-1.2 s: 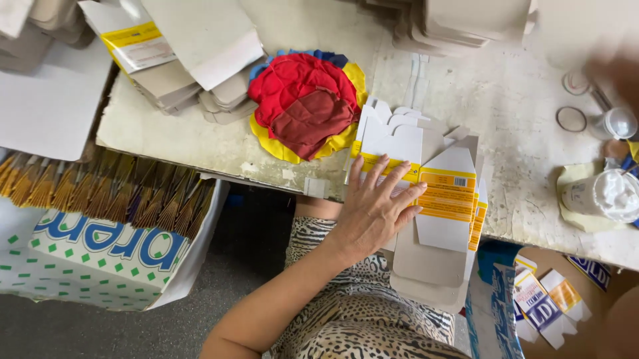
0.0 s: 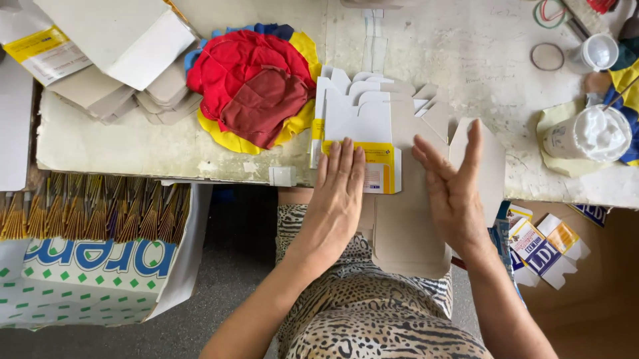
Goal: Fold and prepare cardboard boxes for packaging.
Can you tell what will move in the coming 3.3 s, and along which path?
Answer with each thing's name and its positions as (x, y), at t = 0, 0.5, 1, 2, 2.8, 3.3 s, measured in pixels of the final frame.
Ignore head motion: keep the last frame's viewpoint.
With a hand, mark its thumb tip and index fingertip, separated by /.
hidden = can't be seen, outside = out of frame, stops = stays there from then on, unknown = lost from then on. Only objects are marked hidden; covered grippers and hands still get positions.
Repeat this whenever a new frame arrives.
left hand: (353, 188)/(358, 146) (364, 188)/(357, 148) (364, 189)/(356, 149) stops
right hand: (432, 172)/(479, 127) (389, 196)/(428, 130) (389, 195)/(426, 130) (432, 199)/(403, 183) (435, 208)/(401, 175) (434, 216)/(400, 180)

